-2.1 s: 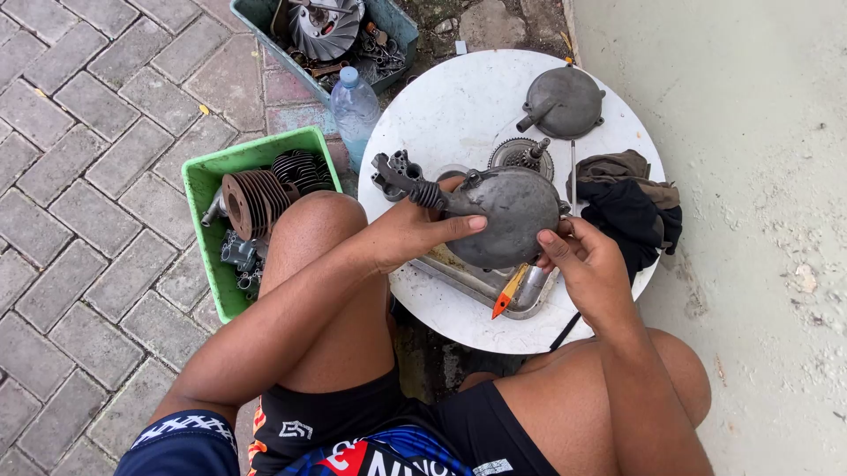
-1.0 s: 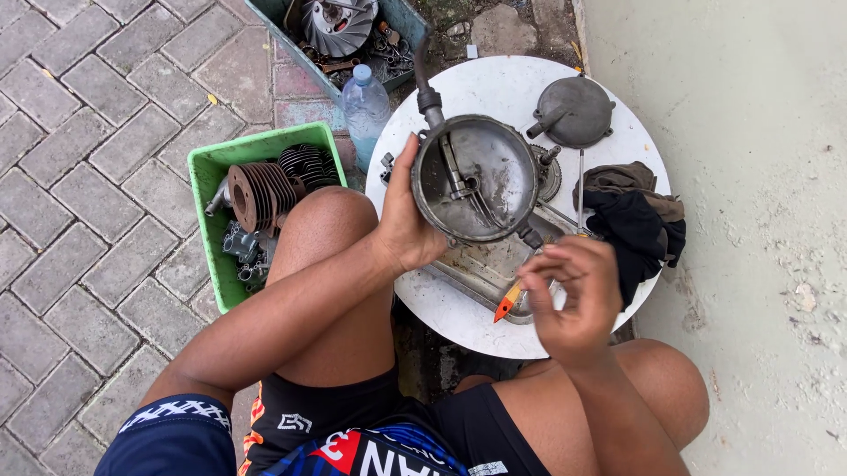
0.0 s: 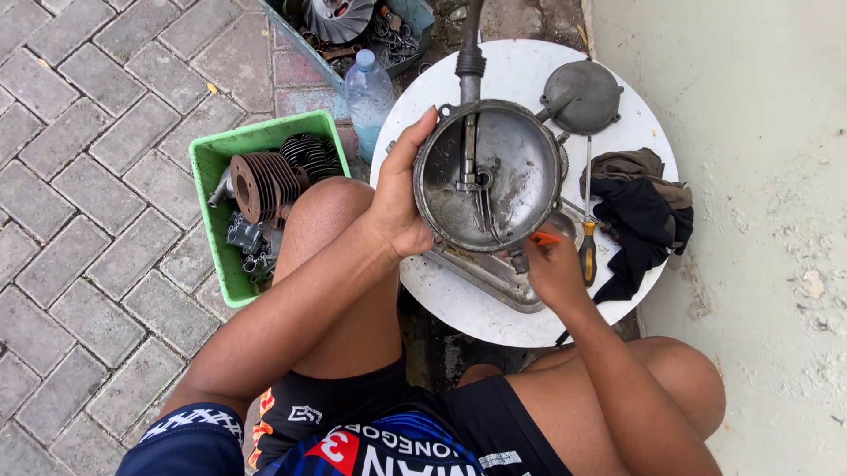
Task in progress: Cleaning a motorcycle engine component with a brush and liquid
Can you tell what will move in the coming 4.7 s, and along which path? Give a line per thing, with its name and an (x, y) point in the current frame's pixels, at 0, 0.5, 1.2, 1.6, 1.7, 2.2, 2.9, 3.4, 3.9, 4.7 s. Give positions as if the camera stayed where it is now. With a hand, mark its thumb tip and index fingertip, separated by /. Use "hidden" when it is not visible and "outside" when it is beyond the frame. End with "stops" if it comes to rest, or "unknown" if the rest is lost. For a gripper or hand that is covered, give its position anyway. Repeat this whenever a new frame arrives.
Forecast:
round metal engine cover with curved lever: (487, 176) (491, 214) (495, 242) (495, 243) (501, 248) (497, 250) (500, 252) (503, 252) (517, 263) (515, 260)
orange-handled paintbrush: (544, 243) (536, 244) (514, 246) (490, 262) (512, 248) (510, 272) (510, 272) (521, 287) (548, 260) (536, 272)
left hand: (432, 118)/(487, 133) (443, 154)/(495, 175) (459, 177)/(504, 204) (464, 179)/(505, 211) (469, 184)/(506, 212) (469, 187)/(503, 216) (476, 190)/(506, 219) (480, 194)/(509, 217) (496, 209)/(528, 231) (492, 205)/(522, 227)
right hand: (516, 238)/(505, 229) (549, 206)/(539, 198) (526, 260)/(516, 247) (513, 276)/(501, 264) (526, 267)/(515, 254) (515, 288)/(499, 280) (515, 283)/(501, 276) (512, 289)/(503, 286) (539, 267)/(538, 256) (521, 281)/(522, 268)

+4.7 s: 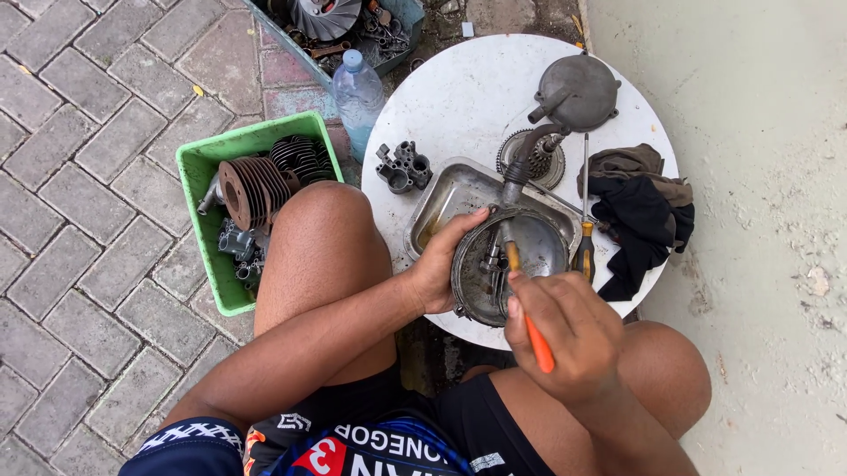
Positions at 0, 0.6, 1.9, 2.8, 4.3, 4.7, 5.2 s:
round metal engine cover with curved lever: (510, 266) (503, 263) (488, 244) (497, 248) (505, 269) (495, 247) (490, 244)
orange-handled paintbrush: (527, 301) (516, 310) (551, 297) (560, 273) (561, 282) (572, 290) (564, 283)
left hand: (484, 210)/(516, 231) (469, 200)/(501, 228) (457, 194)/(491, 203) (474, 194)/(507, 207) (482, 210)/(515, 230) (466, 196)/(498, 208) (465, 198)/(493, 202)
right hand: (515, 296)/(515, 281) (515, 314)/(499, 300) (554, 285)/(536, 292) (558, 265)/(539, 266) (552, 279)/(541, 268) (565, 284)/(553, 286) (564, 266)/(548, 279)

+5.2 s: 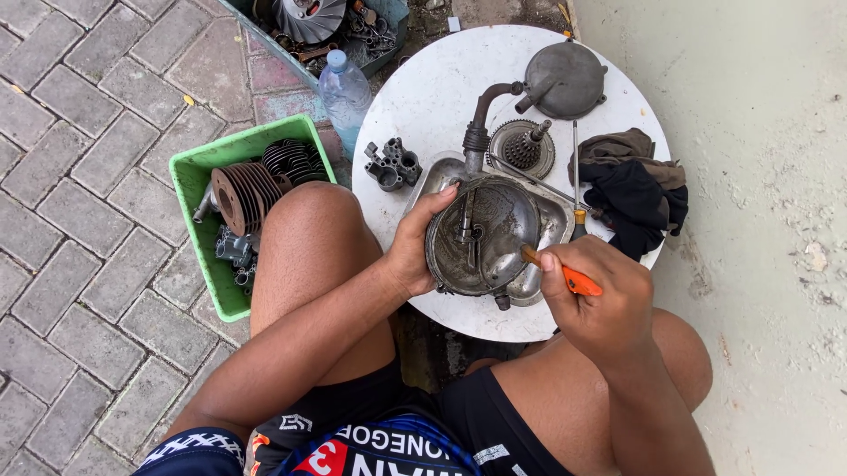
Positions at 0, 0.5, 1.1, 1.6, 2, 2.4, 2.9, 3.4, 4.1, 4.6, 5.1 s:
round metal engine cover with curved lever: (482, 235) (483, 233) (479, 229) (478, 225) (477, 227) (484, 229) (480, 223) (476, 219) (477, 228) stops
orange-handled paintbrush: (552, 268) (547, 276) (545, 272) (543, 280) (529, 280) (540, 269) (533, 267) (544, 269) (525, 269) (537, 266) (521, 274)
left hand: (453, 190)/(483, 193) (452, 183)/(487, 192) (442, 179)/(478, 186) (440, 176)/(477, 182) (446, 177)/(481, 184) (455, 181)/(487, 190) (444, 172)/(480, 182) (440, 171)/(476, 180) (447, 179)/(482, 187) (462, 186)/(490, 189) (460, 189)/(486, 189)
right hand: (550, 251)/(536, 265) (545, 260)/(526, 271) (546, 264)/(526, 263) (545, 268)/(525, 271) (526, 264)/(511, 270) (535, 256)/(516, 260) (529, 258)/(512, 259) (547, 256)/(529, 254) (518, 268)/(506, 261) (531, 256)/(518, 256) (518, 260)/(506, 260)

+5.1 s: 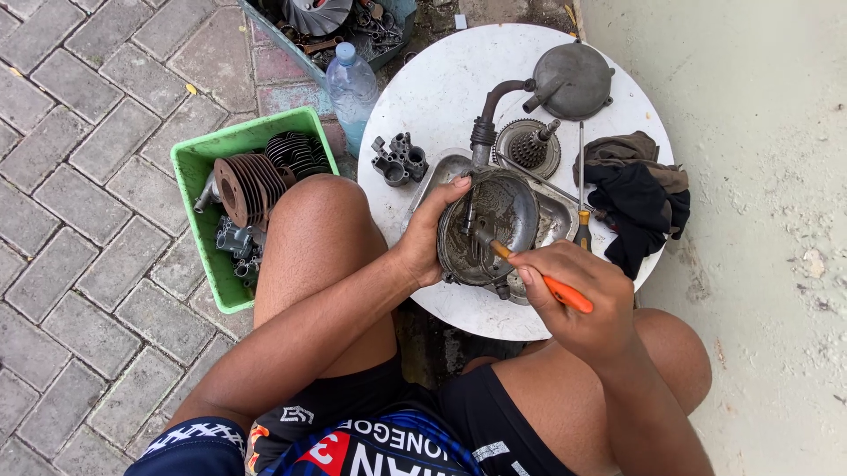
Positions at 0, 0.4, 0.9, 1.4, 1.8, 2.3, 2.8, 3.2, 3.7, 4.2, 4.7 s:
round metal engine cover with curved lever: (487, 226) (492, 227) (488, 222) (484, 220) (492, 226) (494, 234) (492, 237) (487, 236) (488, 234) (478, 214) (463, 185)
orange-handled paintbrush: (532, 270) (542, 259) (528, 272) (543, 254) (541, 252) (543, 253) (602, 267) (550, 274) (547, 281) (519, 312) (592, 288)
left hand: (470, 184)/(495, 186) (474, 189)/(496, 182) (468, 171)/(492, 177) (456, 168)/(490, 175) (454, 174)/(493, 184) (443, 168)/(504, 196) (466, 181)/(508, 179) (483, 194)/(504, 180) (477, 188)/(502, 176) (446, 168)/(478, 170) (417, 146)/(454, 150)
right hand: (530, 256)/(517, 256) (529, 253)/(519, 252) (512, 270)/(503, 268) (538, 257)/(527, 248) (539, 257)/(529, 241) (535, 255)/(526, 241) (616, 272)/(600, 254) (561, 287)/(550, 269) (552, 296)/(540, 279) (519, 308)/(506, 302) (603, 288)/(587, 275)

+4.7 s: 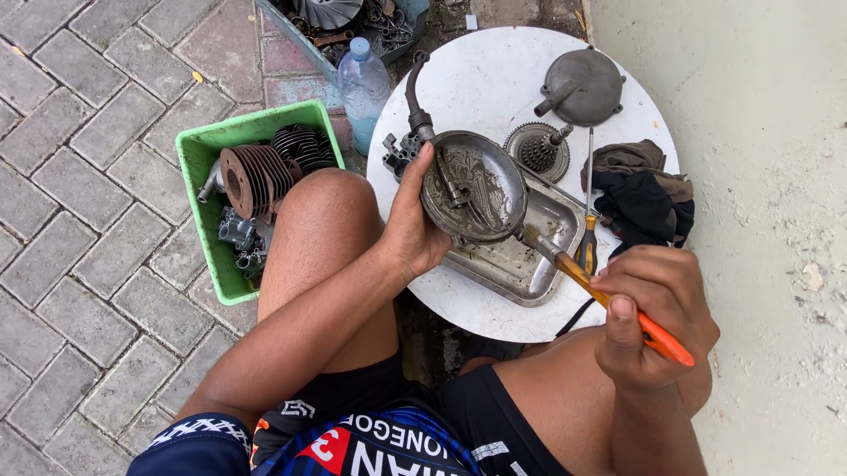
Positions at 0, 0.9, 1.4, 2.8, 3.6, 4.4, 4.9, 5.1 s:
round metal engine cover with curved lever: (472, 186) (478, 165) (478, 166) (452, 149) (477, 173) (465, 170) (467, 173) (467, 179)
orange-handled paintbrush: (603, 294) (532, 268) (528, 263) (543, 243) (563, 270) (580, 289) (594, 274) (546, 311)
left hand: (430, 147)/(464, 152) (440, 170)/(423, 130) (458, 178)/(420, 117) (406, 172)/(386, 110) (414, 147)/(435, 121) (413, 141)/(446, 139) (421, 142)/(447, 140) (423, 155)/(418, 129)
right hand: (616, 294)/(598, 281) (516, 237)/(507, 236) (512, 234)/(512, 234) (521, 214)/(525, 233) (560, 249)/(536, 248) (611, 296)/(572, 285) (605, 287)/(586, 265) (553, 320)/(530, 309)

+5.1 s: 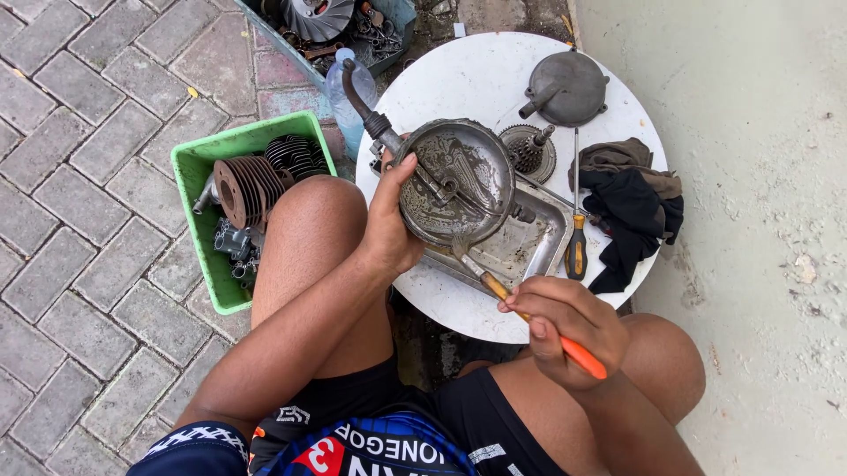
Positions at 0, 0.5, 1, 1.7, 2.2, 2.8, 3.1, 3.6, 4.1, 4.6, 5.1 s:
round metal engine cover with curved lever: (454, 182) (471, 205) (477, 220) (476, 242) (476, 236) (477, 238) (479, 244) (480, 242) (468, 234) (459, 216) (433, 174)
orange-handled paintbrush: (528, 311) (538, 287) (547, 271) (574, 259) (553, 270) (565, 250) (567, 248) (585, 247) (607, 249) (612, 244) (569, 227)
left hand: (409, 160)/(404, 135) (393, 154)/(447, 139) (460, 206)/(474, 158) (467, 253)/(490, 216) (478, 252)/(490, 217) (476, 245)/(490, 207) (477, 246)/(492, 208) (473, 235)/(490, 200) (445, 199)/(462, 176) (436, 182)/(445, 160) (388, 147)/(395, 123)
right hand: (534, 319)/(513, 309) (522, 284)/(513, 277) (547, 295)/(533, 268) (545, 245)/(535, 230) (531, 235)/(528, 232) (534, 227)/(532, 224) (536, 233)/(533, 228) (558, 223)/(547, 222) (665, 223)/(600, 212) (632, 231)/(616, 239) (587, 210)/(565, 223)

